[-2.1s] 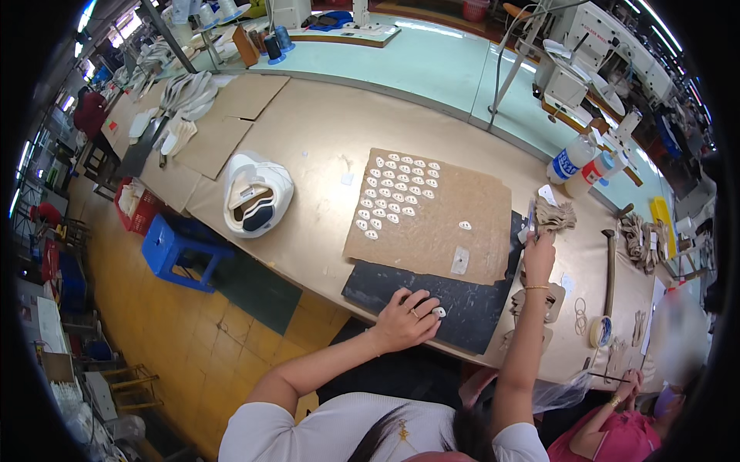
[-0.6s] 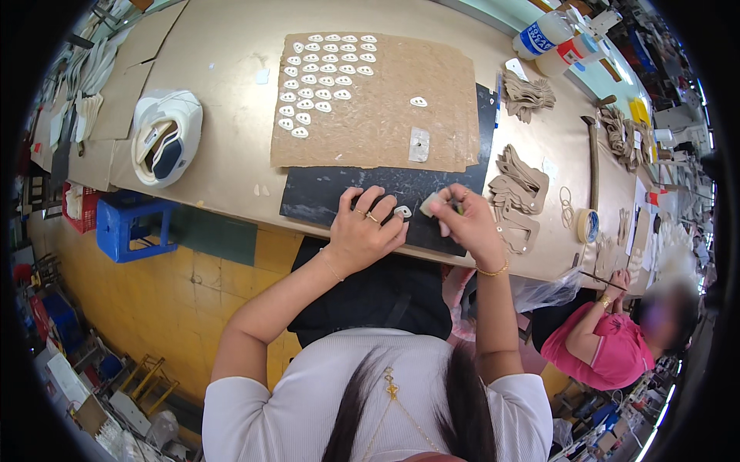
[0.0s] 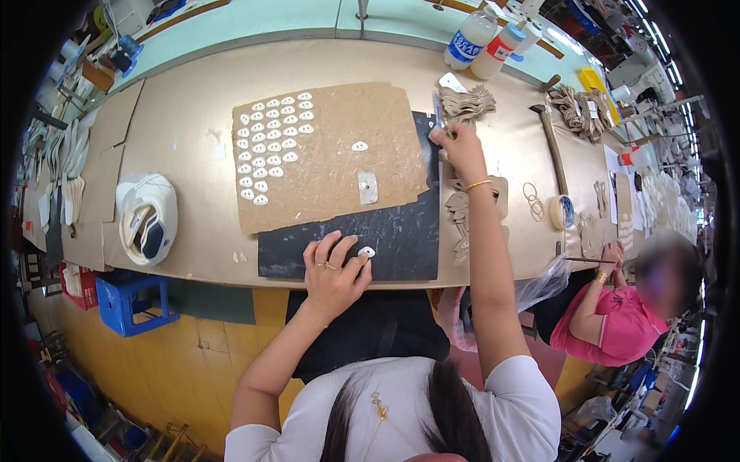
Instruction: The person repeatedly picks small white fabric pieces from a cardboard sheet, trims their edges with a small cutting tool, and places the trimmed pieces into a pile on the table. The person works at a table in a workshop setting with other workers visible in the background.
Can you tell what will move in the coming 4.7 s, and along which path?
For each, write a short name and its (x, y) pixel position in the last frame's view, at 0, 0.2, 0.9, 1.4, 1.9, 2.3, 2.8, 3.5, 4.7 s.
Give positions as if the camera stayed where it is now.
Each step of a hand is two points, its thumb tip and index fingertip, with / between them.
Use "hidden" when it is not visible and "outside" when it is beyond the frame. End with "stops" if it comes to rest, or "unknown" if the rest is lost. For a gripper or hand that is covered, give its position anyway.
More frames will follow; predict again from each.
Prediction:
small thread snips: (449, 133) (444, 128) (473, 196) (437, 219) (391, 247) (388, 248) (390, 249) (389, 239) (385, 234)
curved beige fabric strip: hidden hidden (479, 181) (514, 163) (374, 258) (377, 258) (379, 258) (377, 255) (390, 262)
left hand: (363, 262)/(359, 259) (359, 263)/(355, 259) (357, 257)/(351, 246) (344, 256)/(343, 244) (349, 281)/(346, 268) (355, 283)/(356, 261) (358, 283)/(359, 260) stops
right hand: (427, 135)/(441, 137) (426, 130)/(453, 113) (465, 199)/(472, 191) (516, 167)/(514, 168) (370, 252)/(377, 250) (369, 249)/(379, 249) (371, 249)/(380, 249) (376, 251)/(383, 251) (371, 246)/(382, 231)

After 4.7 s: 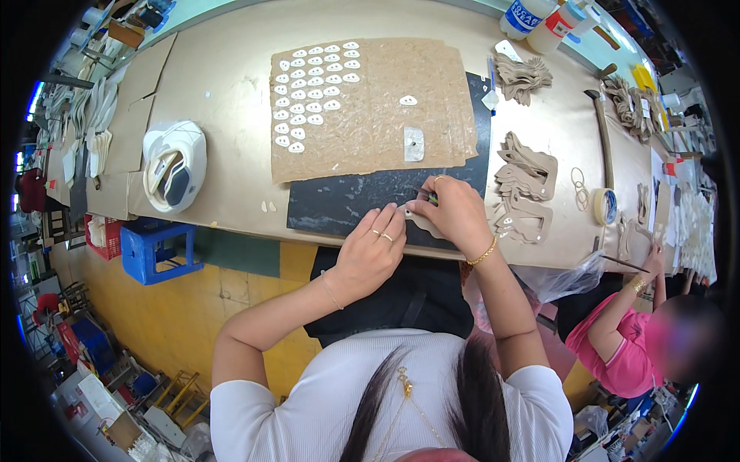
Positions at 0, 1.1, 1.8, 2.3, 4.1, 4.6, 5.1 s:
small thread snips: (429, 198) (436, 194) (456, 180) (460, 183) (504, 208) (476, 223) (489, 238)
curved beige fabric strip: (430, 228) (438, 230) (447, 240) (447, 238) (458, 244) (455, 238) (493, 236)
left hand: (394, 245)/(401, 220) (408, 250)/(416, 214) (416, 241)/(411, 217) (414, 242)/(415, 210) (414, 251)/(417, 245) (411, 250)/(419, 239) (366, 206)/(365, 183)
right hand: (412, 207)/(426, 194) (422, 205)/(428, 196) (455, 181)/(453, 172) (452, 191)/(455, 182) (487, 203)/(491, 199) (457, 220)/(472, 214) (478, 236)/(485, 223)

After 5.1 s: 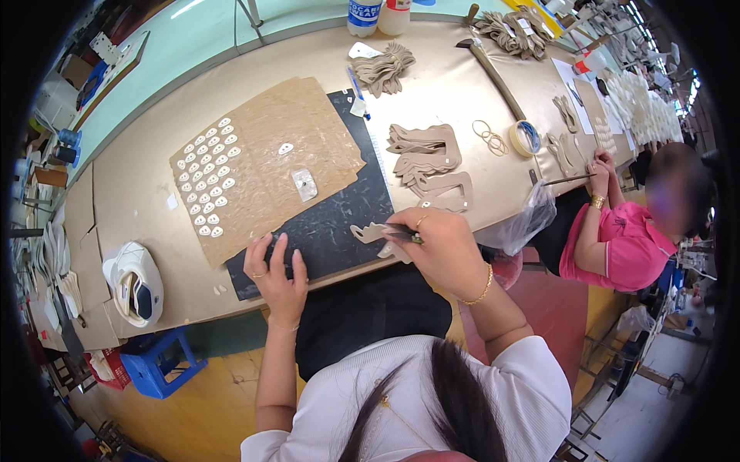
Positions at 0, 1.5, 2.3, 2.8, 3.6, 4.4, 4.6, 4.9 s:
brown cardboard sheet with white pieces: (264, 167) (264, 167) (264, 167) (266, 165) (288, 153) (298, 155) stops
small thread snips: (404, 233) (489, 192) (498, 180) (421, 141) (278, 213) stops
small white two-hole piece: (216, 231) (216, 231) (216, 231) (216, 231) (216, 231) (216, 231) (216, 231) (272, 224)
curved beige fabric strip: (384, 237) (453, 201) (443, 201) stops
left hand: (296, 254)/(283, 236) (299, 248)/(288, 230) (299, 249)/(290, 231) (211, 257)/(185, 251) (311, 272)/(298, 252) (310, 266)/(289, 242) stops
right hand: (392, 236)/(393, 222) (471, 186)/(479, 191) (478, 174)/(486, 176) (398, 145)/(418, 128) (289, 210)/(274, 205) (286, 204)/(284, 209) stops

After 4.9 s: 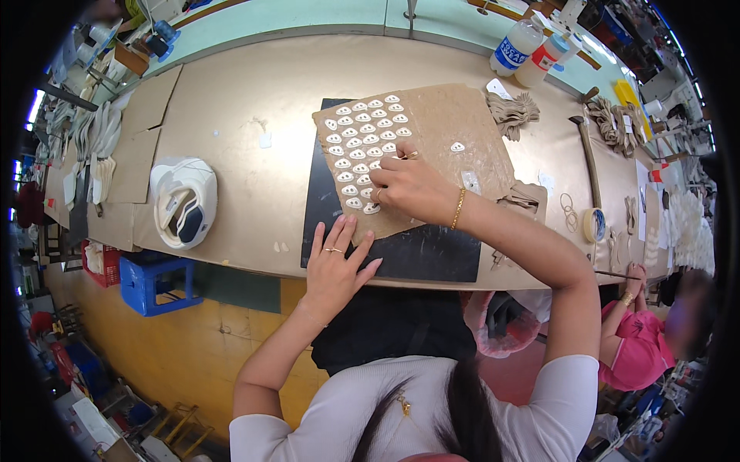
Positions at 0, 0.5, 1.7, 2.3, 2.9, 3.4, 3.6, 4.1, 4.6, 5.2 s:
small thread snips: (377, 200) (375, 198) hidden hidden (516, 218) (517, 215) (517, 213) (538, 216) (477, 238) (454, 248)
small white two-hole piece: (371, 208) (372, 211) (440, 252) (444, 250) stops
curved beige fabric strip: hidden hidden hidden hidden (531, 193) (532, 194) (532, 194) (529, 211) (462, 238) (447, 257)
left hand: (375, 263)/(371, 233) (375, 262)/(368, 234) (387, 261)/(390, 243) (417, 271)/(420, 253) (423, 234)/(430, 200) (410, 207)/(415, 172) (413, 220)/(419, 187) (405, 256)/(414, 236) (411, 264)/(419, 251) (416, 276)/(426, 265)
right hand: (386, 198)/(382, 199) (382, 195)/(380, 197) (444, 252)/(443, 248) (442, 246)/(443, 237) (519, 222)/(516, 206) (515, 216)/(518, 203) (518, 217)/(518, 204) (528, 210)/(531, 200) (458, 240)/(461, 241) (441, 250)/(452, 253)

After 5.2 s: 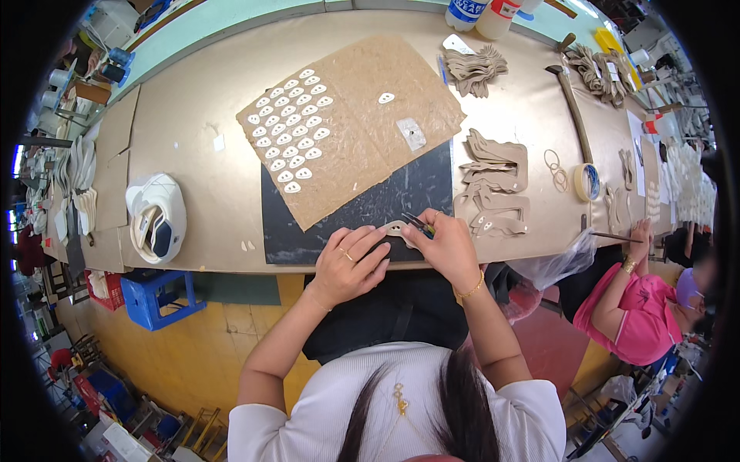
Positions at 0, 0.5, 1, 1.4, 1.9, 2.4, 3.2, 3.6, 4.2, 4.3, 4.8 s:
small thread snips: (419, 224) (418, 224) (418, 224) (420, 222) (403, 218) (388, 215) (434, 211) hidden hidden hidden hidden
left hand: (380, 259)/(386, 247) (385, 260)/(387, 244) (387, 259)/(393, 243) (387, 257)/(397, 234) (380, 259)/(392, 235) (367, 250)/(376, 230) (371, 252)/(379, 232) (374, 254)/(383, 232) stops
right hand: (403, 229)/(417, 230) (403, 228)/(420, 229) (405, 231)/(418, 226) (408, 231)/(420, 225) (396, 235)/(409, 224) (386, 228)/(397, 219) (422, 215)/(432, 213) (413, 252)/(396, 235) (417, 245)/(397, 228) (414, 245)/(395, 228) (413, 238)/(391, 223)

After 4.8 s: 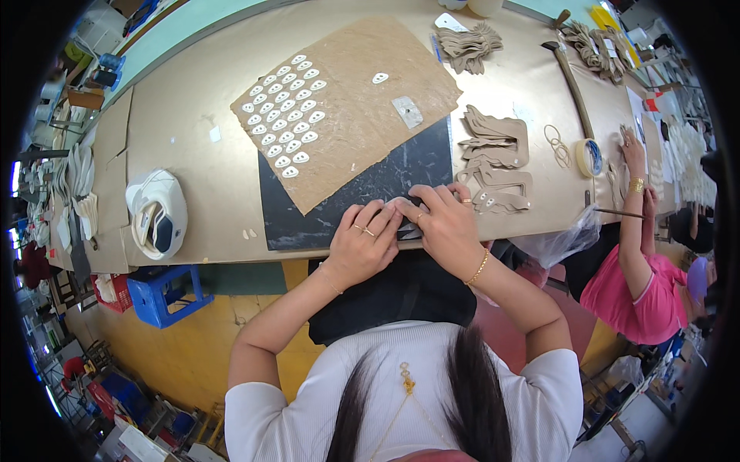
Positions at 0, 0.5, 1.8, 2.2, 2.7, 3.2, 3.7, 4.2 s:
small thread snips: hidden (488, 220) (473, 194) (462, 193) (550, 176) (540, 179) (514, 141) (356, 111)
small white two-hole piece: hidden hidden (391, 222) (388, 222) (446, 207) (492, 194) (487, 193) hidden
curved beige fabric strip: (413, 214) (435, 223) (435, 215) (431, 210) (539, 177) (512, 204) (508, 200) hidden
left hand: (390, 236)/(397, 211) (389, 230)/(402, 206) (431, 289)/(442, 261) (379, 229)/(385, 213) (357, 213)/(364, 197) unknown
right hand: (424, 215)/(401, 201) (472, 215)/(476, 217) (444, 198)/(456, 186) (445, 194)/(453, 186) (535, 176)/(537, 163) (525, 183)/(527, 173) (494, 141)/(505, 122) (369, 115)/(352, 103)

